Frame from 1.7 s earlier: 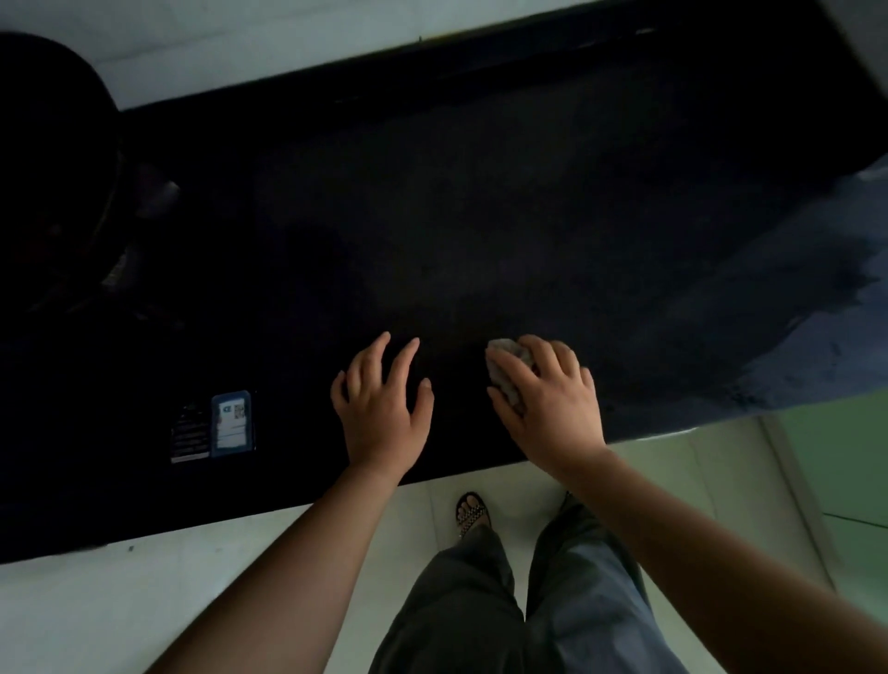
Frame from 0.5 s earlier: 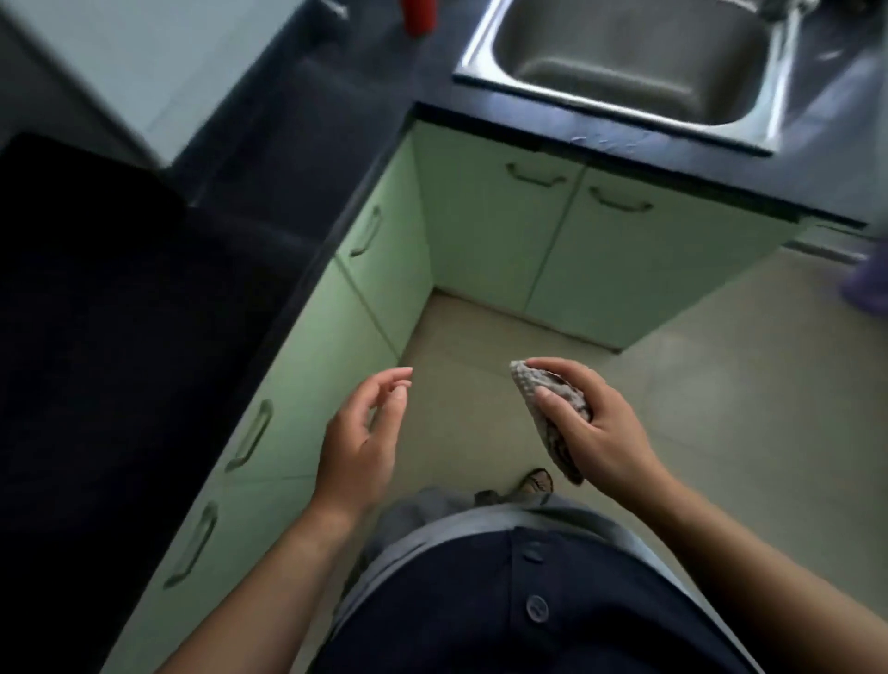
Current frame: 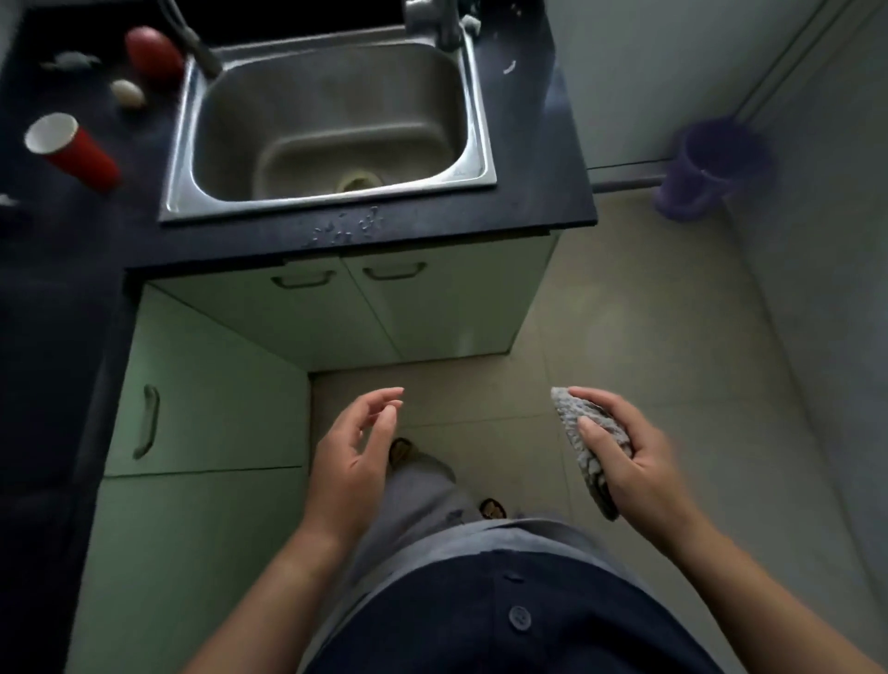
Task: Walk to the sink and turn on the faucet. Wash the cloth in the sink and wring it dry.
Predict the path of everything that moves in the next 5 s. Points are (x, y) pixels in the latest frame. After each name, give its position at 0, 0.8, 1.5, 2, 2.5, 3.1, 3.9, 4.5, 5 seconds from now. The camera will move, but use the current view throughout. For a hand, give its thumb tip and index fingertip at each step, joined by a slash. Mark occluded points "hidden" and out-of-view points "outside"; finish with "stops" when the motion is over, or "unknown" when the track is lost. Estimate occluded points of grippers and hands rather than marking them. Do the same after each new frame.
gray cleaning cloth: (590, 442) (492, 107) (471, 18) (469, 19) (469, 15) (388, 15) (356, 52) (348, 51) (352, 61)
left hand: (389, 410)/(409, 393) (342, 97)/(356, 96) outside outside outside (342, 23)/(338, 20) (339, 21)/(330, 22) (330, 56)/(329, 55) (334, 37)/(336, 31)
right hand: (577, 422)/(562, 397) (484, 95)/(476, 78) (463, 9)/outside (461, 11)/outside (460, 10)/outside outside (368, 56)/(383, 48) (362, 39)/(361, 43) (361, 64)/(362, 60)

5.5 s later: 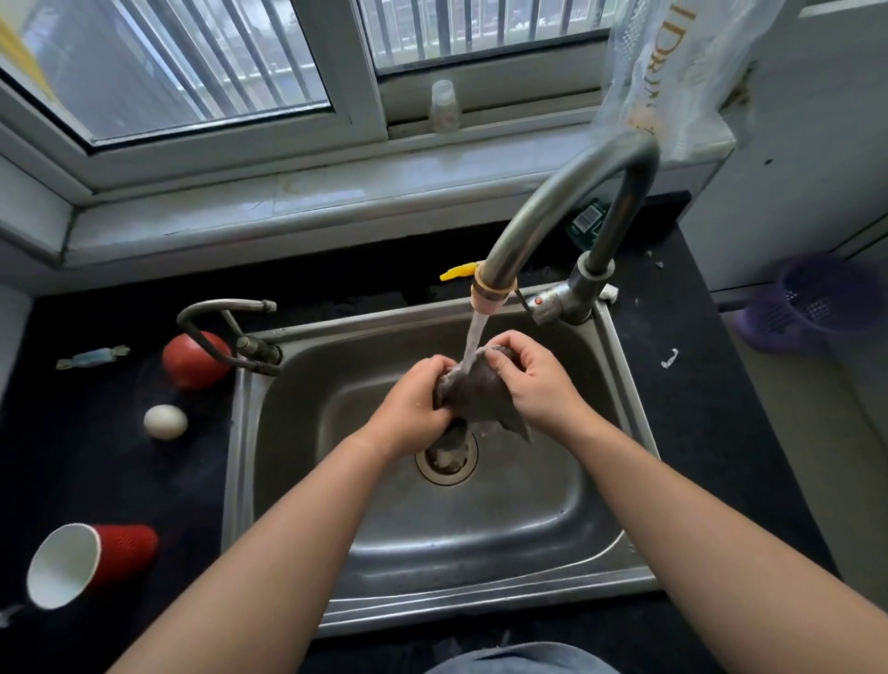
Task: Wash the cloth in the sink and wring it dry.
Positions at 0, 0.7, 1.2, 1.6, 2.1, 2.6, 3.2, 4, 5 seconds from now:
gray cleaning cloth: (479, 395) (453, 421) (474, 414) (482, 399) (463, 387) (460, 391) (464, 384) (488, 396) (488, 445)
left hand: (459, 405)/(462, 383) (418, 350)/(442, 377) (461, 343)/(469, 370) (439, 370)/(443, 377) (441, 363)/(453, 364) (430, 350)/(445, 359) (444, 356)/(448, 356) (467, 371)/(477, 368) (464, 395)/(473, 407)
right hand: (483, 352)/(480, 363) (452, 353)/(443, 382) (498, 334)/(494, 363) (503, 367)/(506, 371) (471, 423)/(482, 361) (475, 414)/(474, 389) (487, 349)/(476, 304) (490, 353)/(516, 337) (503, 377)/(479, 427)

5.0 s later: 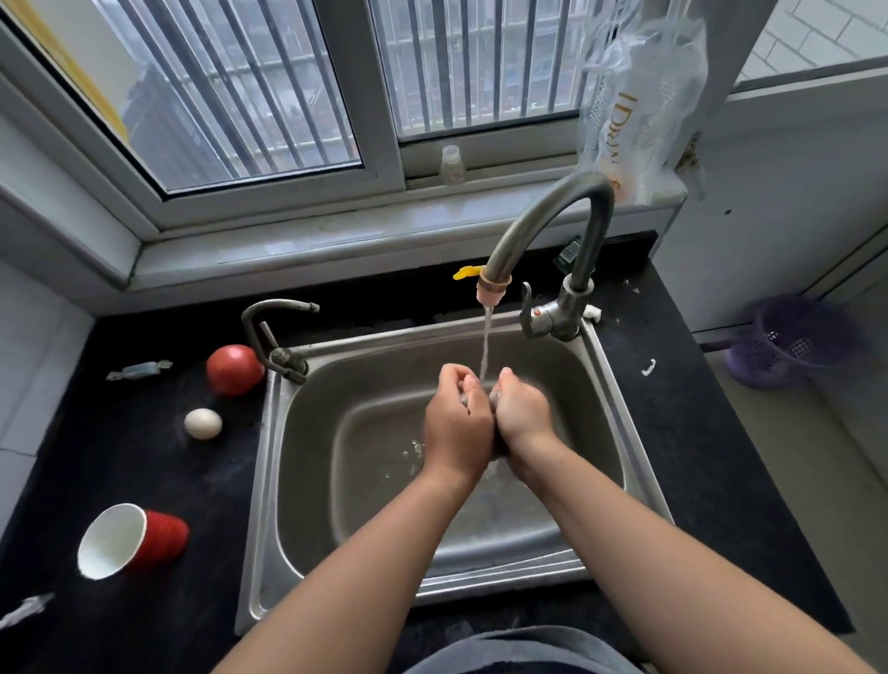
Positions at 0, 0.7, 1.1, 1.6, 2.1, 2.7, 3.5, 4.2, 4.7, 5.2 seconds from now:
gray cleaning cloth: (491, 421) (472, 412) (480, 422) (479, 446) (486, 422) (492, 438) (471, 465) (499, 458) (702, 464) (749, 479)
left hand: (471, 376)/(479, 387) (449, 369)/(452, 397) (481, 404)/(476, 422) (461, 404)/(451, 426) (436, 451)/(449, 396) (448, 408)/(454, 412) (465, 463)/(468, 456) (465, 451)/(483, 417) (636, 439)/(676, 426) (711, 458)/(706, 439)
right hand: (503, 370)/(484, 406) (485, 354)/(477, 399) (493, 414)/(485, 416) (470, 408)/(465, 423) (535, 392)/(537, 393) (526, 403)/(518, 422) (478, 452)/(470, 459) (514, 465)/(513, 435) (730, 412)/(688, 415) (762, 451)/(737, 436)

